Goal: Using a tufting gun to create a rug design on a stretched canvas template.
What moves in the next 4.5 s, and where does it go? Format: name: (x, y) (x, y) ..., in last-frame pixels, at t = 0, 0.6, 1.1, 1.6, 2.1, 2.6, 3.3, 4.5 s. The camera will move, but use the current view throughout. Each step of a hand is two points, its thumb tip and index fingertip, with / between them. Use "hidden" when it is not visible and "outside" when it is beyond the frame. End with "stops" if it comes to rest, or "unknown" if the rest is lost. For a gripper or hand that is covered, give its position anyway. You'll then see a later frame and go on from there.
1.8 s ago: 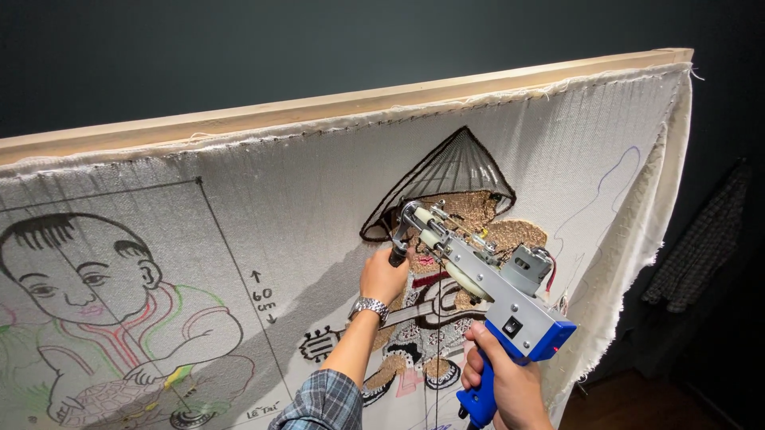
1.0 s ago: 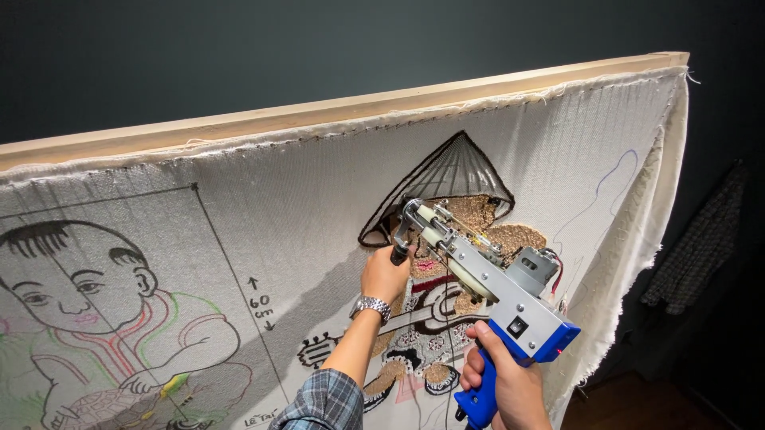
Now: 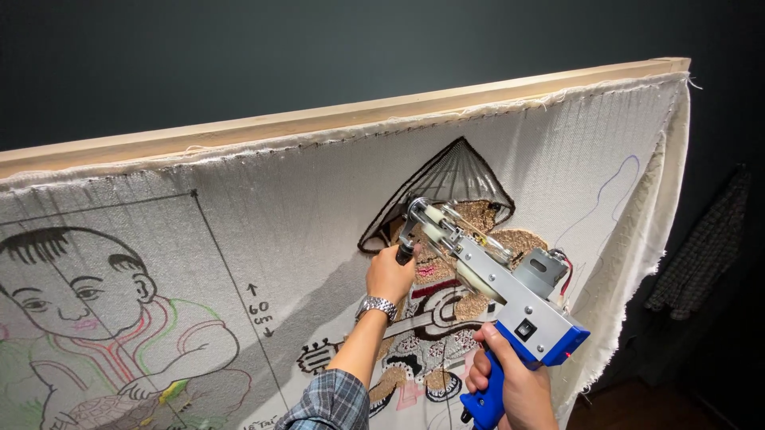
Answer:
blue and silver tufting gun: (512, 299) (514, 297) (516, 293) (519, 291) (523, 289) (525, 288) (525, 285) (533, 283)
left hand: (421, 246)/(409, 267) (421, 244)/(410, 262) (425, 240)/(413, 260) (425, 237)/(414, 256) (423, 237)/(419, 242) (428, 231)/(416, 252) (429, 230)/(416, 249) (433, 222)/(423, 236)
right hand: (488, 327)/(480, 337) (490, 325)/(481, 335) (494, 324)/(484, 332) (496, 320)/(486, 329) (499, 317)/(487, 326) (500, 317)/(489, 325) (503, 315)/(491, 323) (508, 311)/(495, 320)

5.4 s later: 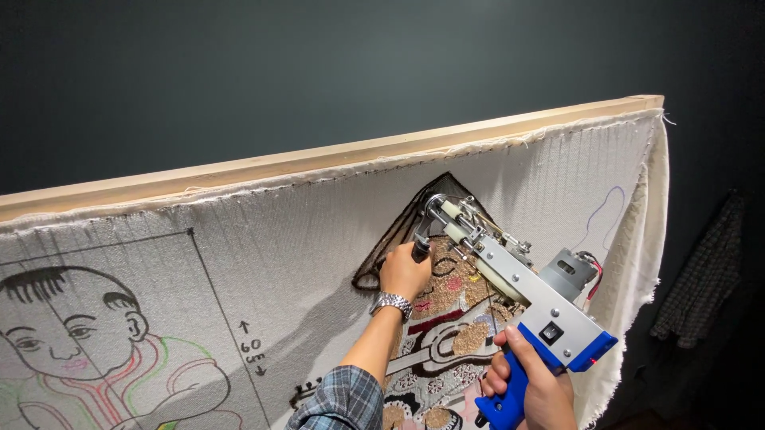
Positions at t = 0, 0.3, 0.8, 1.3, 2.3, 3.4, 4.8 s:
blue and silver tufting gun: (535, 301) (535, 300) (540, 298) (541, 297) (549, 293) (581, 300) (565, 355)
left hand: (435, 244)/(424, 263) (437, 243)/(424, 262) (435, 242)/(427, 256) (438, 238)/(428, 255) (444, 233)/(436, 247) (464, 248)/(458, 250) (468, 326)/(475, 329)
right hand: (514, 331)/(499, 338) (514, 331)/(501, 338) (520, 329)/(504, 335) (522, 328)/(505, 335) (527, 323)/(510, 330) (559, 339)/(535, 333) (560, 404)/(541, 398)

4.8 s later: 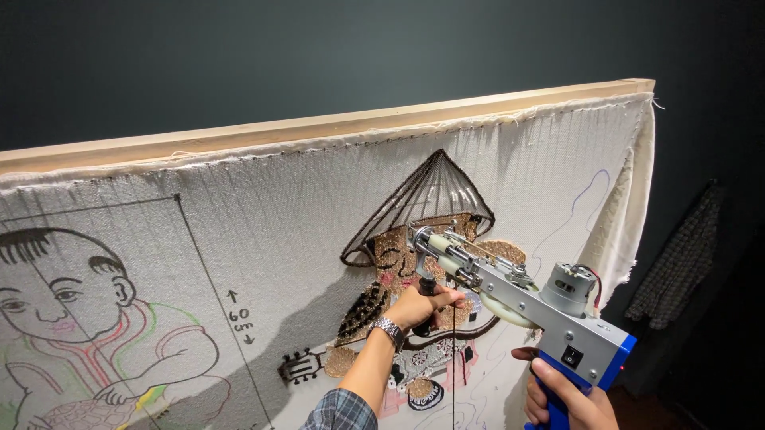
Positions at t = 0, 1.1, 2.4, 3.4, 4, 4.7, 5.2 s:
blue and silver tufting gun: (544, 318) (517, 308) (499, 305) (504, 302) (509, 299) (514, 296) (519, 294)
left hand: (455, 293)/(462, 297) (442, 280)/(443, 283) (424, 261)/(420, 280) (431, 253)/(426, 274) (433, 250)/(427, 270) (438, 247)/(434, 263) (441, 244)/(436, 262)
right hand: (538, 359)/(521, 356) (505, 347)/(492, 341) (479, 339)/(475, 340) (485, 334)/(479, 338) (492, 331)/(482, 333) (497, 328)/(488, 331) (501, 326)/(491, 328)

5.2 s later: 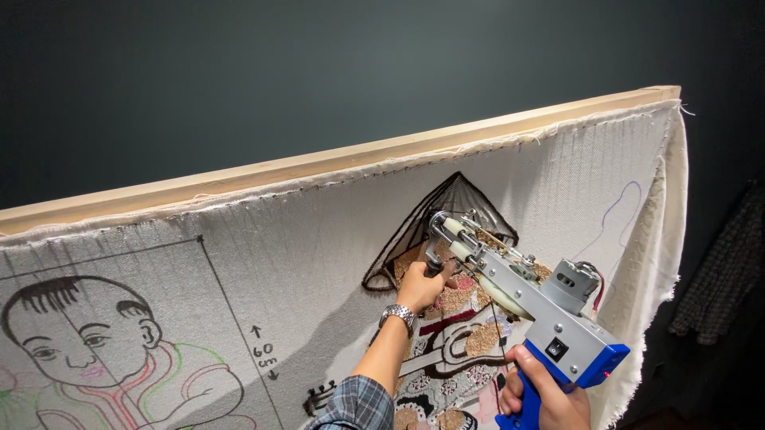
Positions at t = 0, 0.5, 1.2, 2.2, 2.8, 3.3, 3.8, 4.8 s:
blue and silver tufting gun: (540, 315) (543, 314) (546, 305) (550, 300) (551, 298) (552, 295) (556, 292) (566, 288)
left hand: (455, 263)/(451, 282) (458, 261)/(453, 278) (460, 254)/(454, 273) (462, 246)/(455, 268) (463, 243)/(461, 255) (465, 240)/(462, 258) (468, 237)/(459, 261) (472, 231)/(467, 249)
right hand: (521, 352)/(511, 353) (523, 351)/(513, 353) (525, 341)/(514, 344) (529, 335)/(516, 340) (532, 333)/(518, 338) (534, 331)/(520, 336) (537, 327)/(523, 332) (545, 324)/(530, 328)

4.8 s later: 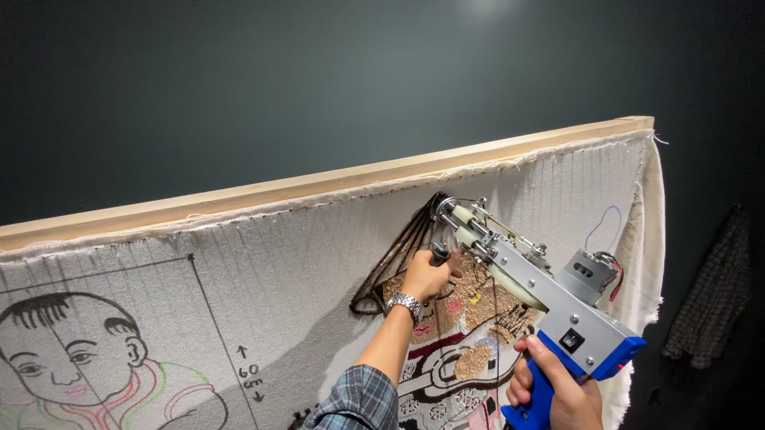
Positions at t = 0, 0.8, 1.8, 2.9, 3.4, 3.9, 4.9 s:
blue and silver tufting gun: (553, 307) (571, 306) (584, 371) (570, 365) (522, 360) (516, 361) (522, 357)
left hand: (461, 251)/(457, 269) (472, 258)/(469, 257) (483, 330)/(482, 335) (483, 335)/(483, 341) (459, 322)/(452, 322) (447, 311)/(443, 327) (447, 298)/(441, 318)
right hand: (535, 342)/(521, 347) (556, 345)/(534, 341) (585, 420)/(569, 413) (572, 415)/(553, 407) (516, 405)/(509, 396) (505, 404)/(509, 403) (508, 395)/(512, 394)

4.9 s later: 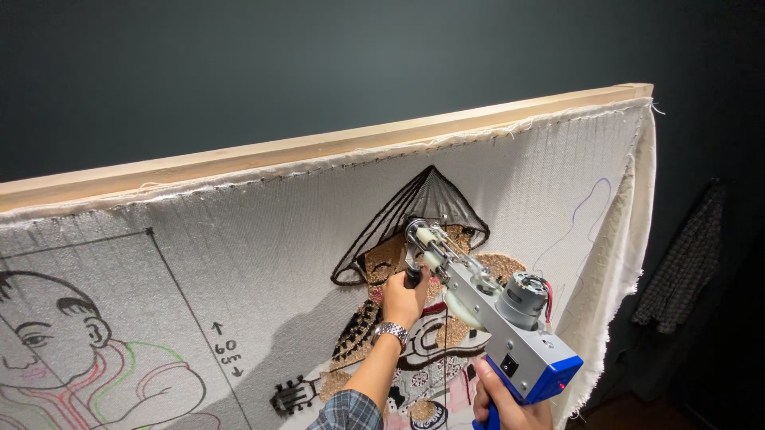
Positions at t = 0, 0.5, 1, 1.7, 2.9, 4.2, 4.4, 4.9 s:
blue and silver tufting gun: (498, 327) (501, 326) (504, 322) (510, 315) (517, 309) (522, 300) (522, 298) (526, 293)
left hand: (428, 268)/(422, 287) (426, 267)/(423, 282) (433, 258)/(423, 281) (433, 253)/(428, 272) (431, 248)/(432, 259) (444, 231)/(434, 257) (445, 229)/(434, 258) (448, 224)/(435, 256)
right hand: (480, 364)/(485, 363) (481, 360)/(486, 360) (483, 357)/(485, 359) (488, 353)/(488, 352) (495, 344)/(494, 346) (499, 338)/(497, 340) (499, 336)/(496, 337) (504, 330)/(498, 330)

